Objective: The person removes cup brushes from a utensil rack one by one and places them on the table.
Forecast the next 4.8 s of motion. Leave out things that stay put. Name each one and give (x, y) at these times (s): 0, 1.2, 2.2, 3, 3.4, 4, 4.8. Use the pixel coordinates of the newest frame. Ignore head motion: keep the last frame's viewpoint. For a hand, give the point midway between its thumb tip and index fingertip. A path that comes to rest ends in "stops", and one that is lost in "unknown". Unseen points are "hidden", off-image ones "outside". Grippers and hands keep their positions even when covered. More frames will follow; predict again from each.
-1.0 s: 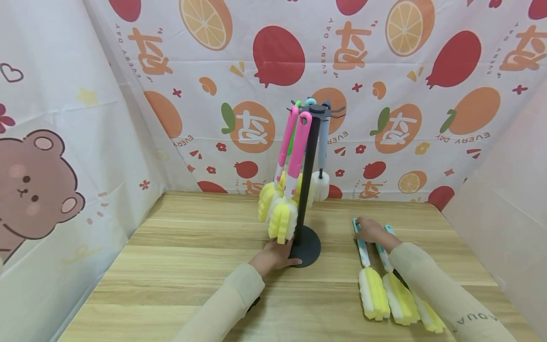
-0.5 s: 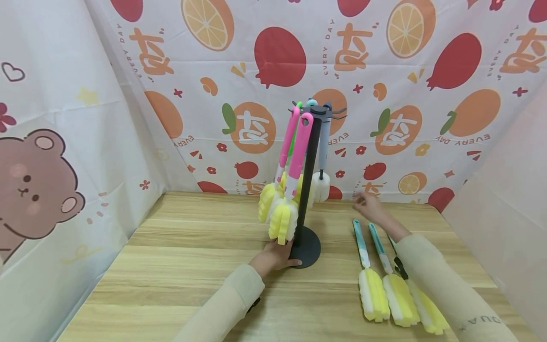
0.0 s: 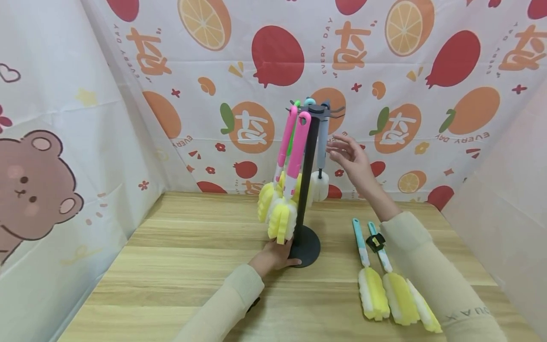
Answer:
blue-handled white sponge brush: (321, 160) (323, 159) (330, 160) (336, 170) (337, 181) (338, 196) (341, 222)
right hand: (318, 144) (313, 132) (323, 132) (329, 143) (329, 153) (329, 168) (328, 193)

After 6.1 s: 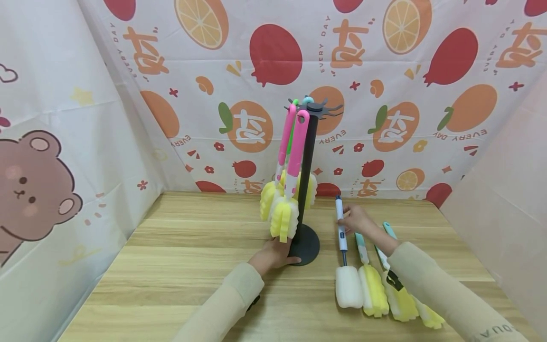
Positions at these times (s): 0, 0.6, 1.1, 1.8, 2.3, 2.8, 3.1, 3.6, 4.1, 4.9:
blue-handled white sponge brush: (344, 247) (344, 254) (344, 258) stops
right hand: (326, 219) (326, 227) (328, 235) (329, 233) (329, 229) (317, 223) (307, 205) (301, 206) (291, 222) (286, 223)

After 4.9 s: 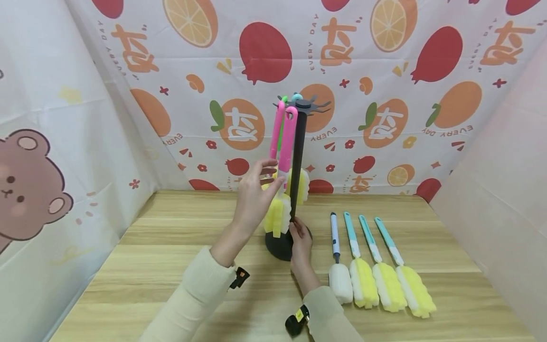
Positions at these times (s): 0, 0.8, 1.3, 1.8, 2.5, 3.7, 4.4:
right hand: (279, 219) (279, 216) (275, 232) (274, 240) stops

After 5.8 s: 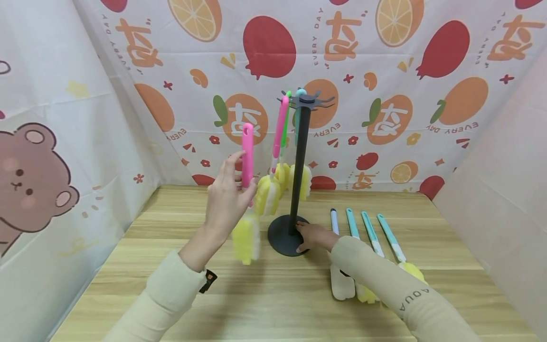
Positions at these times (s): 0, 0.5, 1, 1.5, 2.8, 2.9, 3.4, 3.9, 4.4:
pink-handled yellow sponge brush: (247, 193) (239, 214) (236, 234) (243, 246) stops
left hand: (235, 167) (229, 180) (227, 200) (233, 214) (234, 225) (234, 225) (235, 214) (243, 129) (263, 120)

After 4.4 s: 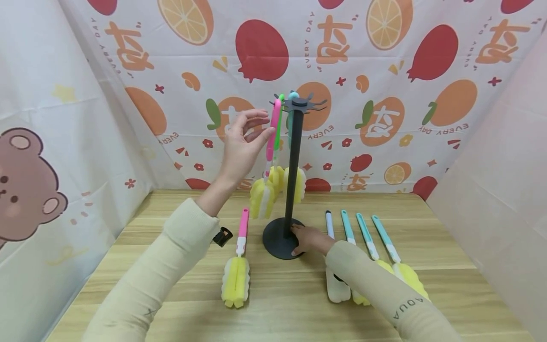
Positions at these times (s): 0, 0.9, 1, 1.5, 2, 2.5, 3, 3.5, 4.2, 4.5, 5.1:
pink-handled yellow sponge brush: (268, 163) (269, 165) (269, 164) (266, 163) (263, 163) (251, 166) (235, 173) (220, 189) (209, 218) (208, 226) (212, 240)
left hand: (255, 123) (259, 123) (258, 122) (255, 120) (249, 119) (237, 122) (224, 129) (209, 141) (197, 169) (199, 179) (203, 194)

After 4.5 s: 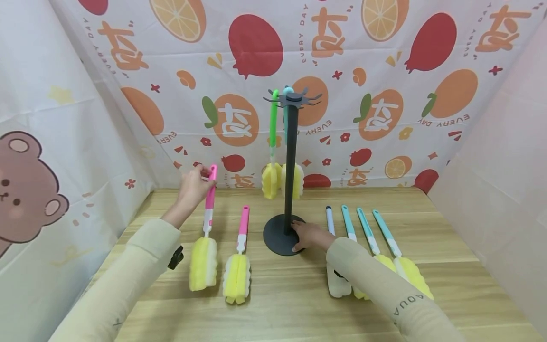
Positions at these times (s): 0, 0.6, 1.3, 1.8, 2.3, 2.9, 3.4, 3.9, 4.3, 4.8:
pink-handled yellow sponge brush: (208, 224) (212, 239) (212, 246) (214, 248) stops
left hand: (197, 178) (202, 193) (204, 205) (209, 210) (212, 214) (212, 214) (209, 213) (202, 201) (211, 187) (238, 153)

